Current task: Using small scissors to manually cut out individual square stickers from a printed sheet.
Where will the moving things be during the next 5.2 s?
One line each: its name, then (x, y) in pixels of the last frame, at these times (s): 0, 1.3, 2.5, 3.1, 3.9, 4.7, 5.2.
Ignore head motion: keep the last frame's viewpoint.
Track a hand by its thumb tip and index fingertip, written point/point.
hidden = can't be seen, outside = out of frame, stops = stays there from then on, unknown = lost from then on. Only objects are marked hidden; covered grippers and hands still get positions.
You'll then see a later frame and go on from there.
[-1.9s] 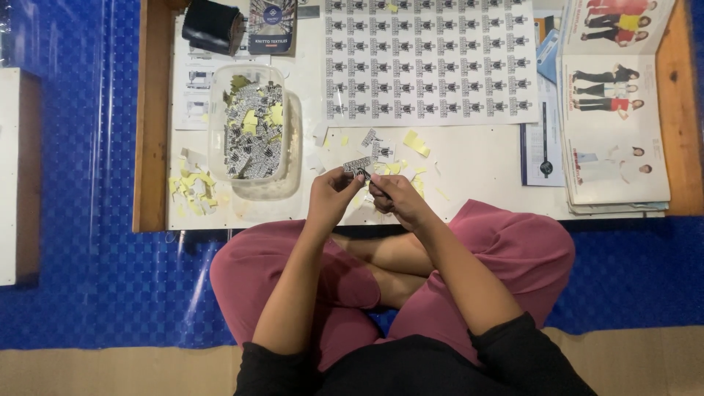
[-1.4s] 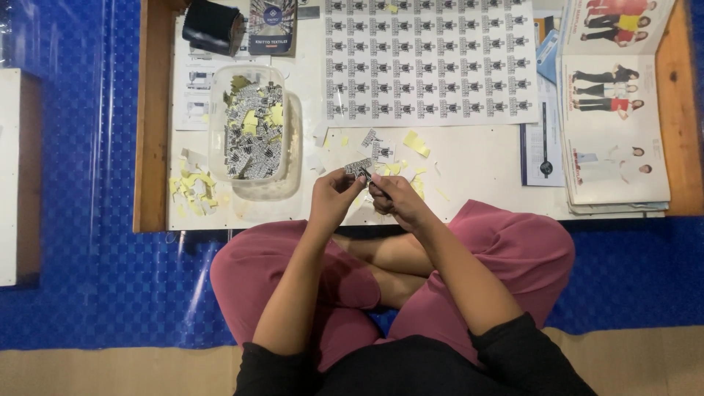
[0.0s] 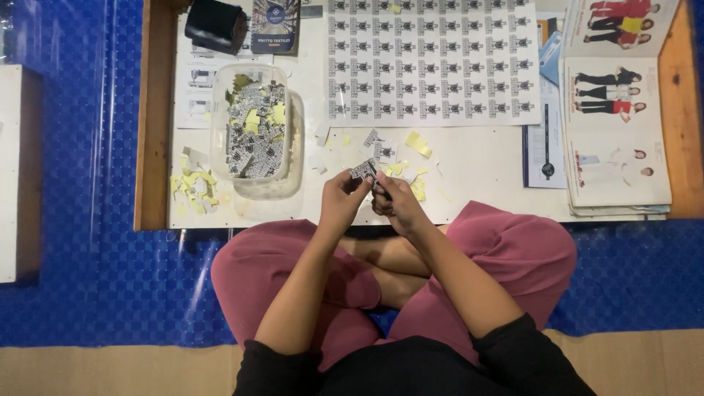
small black scissors: (376, 178) (370, 178) (374, 179) (374, 178) (395, 165) (384, 172) (374, 179)
black-and-white printed sticker: (363, 172) (368, 183) (374, 186) (374, 186) (375, 183) (361, 178) (367, 186)
left hand: (371, 182)/(366, 186) (366, 177)/(361, 179) (368, 181)/(363, 185) (370, 181)/(366, 185) (369, 180)/(365, 184) (361, 171)/(365, 176) (368, 176)/(369, 178)
right hand: (381, 170)/(383, 192) (376, 173)/(379, 194) (384, 175)/(375, 194) (384, 174)/(377, 194) (385, 171)/(383, 171) (373, 179)/(374, 184) (381, 173)/(371, 190)

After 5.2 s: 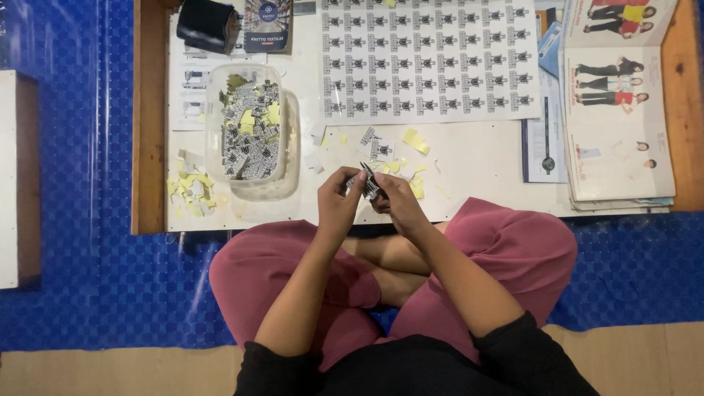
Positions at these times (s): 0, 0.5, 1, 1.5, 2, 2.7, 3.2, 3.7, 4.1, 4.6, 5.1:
black-and-white printed sticker: (364, 185) (365, 186) (372, 187) (375, 188) (374, 186) (375, 186) (372, 189) (372, 189) (370, 189) (353, 186) (349, 183)

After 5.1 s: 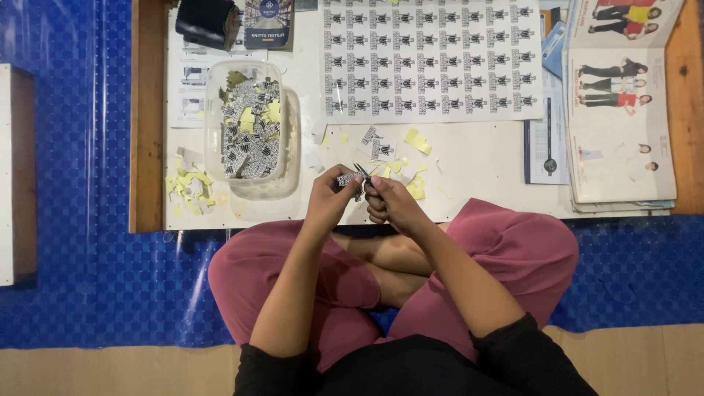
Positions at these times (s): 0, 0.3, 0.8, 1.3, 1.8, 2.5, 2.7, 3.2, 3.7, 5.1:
small black scissors: (365, 176) (365, 175) (370, 173) (369, 173) (365, 175) (371, 171) (370, 170) (370, 167) (367, 165) (410, 135)
black-and-white printed sticker: (350, 183) (351, 182) (358, 184) (356, 183) (351, 183) (362, 184) (361, 184) (361, 182) (358, 180) (368, 157)
left hand: (359, 177)/(358, 182) (361, 177)/(358, 181) (366, 177)/(365, 183) (367, 177)/(365, 181) (364, 180)/(361, 184) (369, 177)/(368, 182) (369, 176)/(367, 182) (371, 175)/(369, 182) (369, 175)/(366, 179) (361, 158)/(358, 151)
right hand: (375, 175)/(375, 193) (377, 174)/(375, 193) (381, 172)/(376, 192) (379, 172)/(376, 191) (376, 172)/(381, 193) (380, 170)/(371, 186) (379, 170)/(368, 187) (378, 168)/(365, 185) (376, 167)/(366, 184) (399, 136)/(391, 139)

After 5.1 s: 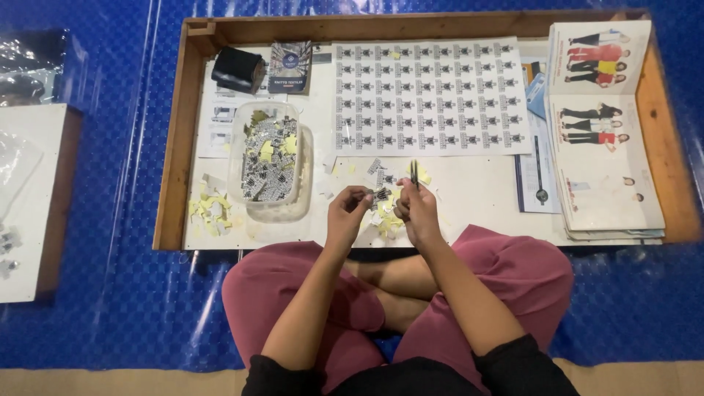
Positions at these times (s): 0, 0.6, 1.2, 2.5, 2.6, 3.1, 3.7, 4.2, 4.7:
small black scissors: (415, 179) (403, 183) (422, 183) (426, 180) (429, 178) (432, 172) (436, 169) (432, 168) (418, 168)
black-and-white printed sticker: (378, 197) (376, 196) (309, 163) hidden hidden hidden hidden hidden hidden
square printed sticker with grey border: (375, 167) (375, 167) (375, 167) (375, 167) (375, 167) (375, 167) (382, 170) (388, 172) (395, 185)
left hand: (373, 197)/(370, 193) (366, 192)/(368, 197) (294, 167)/(293, 167) (330, 170)/(330, 169) (333, 169)/(333, 169) (357, 180)/(352, 173) (383, 182)/(373, 165) (378, 175)/(375, 170) (383, 184)/(380, 177)
right hand: (405, 180)/(399, 183) (386, 192)/(389, 191) (415, 183)/(416, 189) (420, 181)/(419, 186) (423, 179)/(423, 185) (426, 173)/(423, 179) (430, 168)/(428, 173) (422, 167)/(418, 170) (402, 173)/(406, 173)

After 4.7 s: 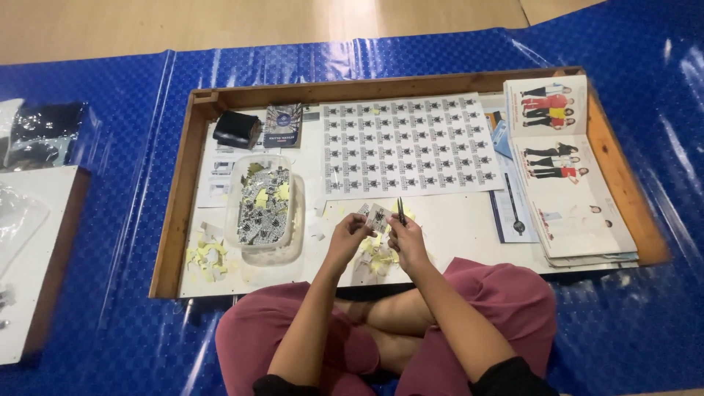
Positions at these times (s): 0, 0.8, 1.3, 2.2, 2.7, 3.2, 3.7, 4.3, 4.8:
small black scissors: (401, 213) (393, 220) (390, 221) (384, 230) (374, 236) stops
square printed sticker with grey border: (378, 218) (370, 219) (349, 221) (351, 220) (352, 219) (354, 220) stops
left hand: (371, 228)/(369, 223) (369, 230)/(366, 225) (349, 233)/(343, 226) (363, 233)/(360, 235) (364, 230)/(362, 233) (367, 230)/(364, 236) (367, 231)/(365, 237) stops
right hand: (388, 218)/(391, 219) (381, 225)/(382, 226) (378, 227)/(378, 227) (388, 220)/(375, 235) (377, 228)/(372, 249) (380, 229)/(377, 249) stops

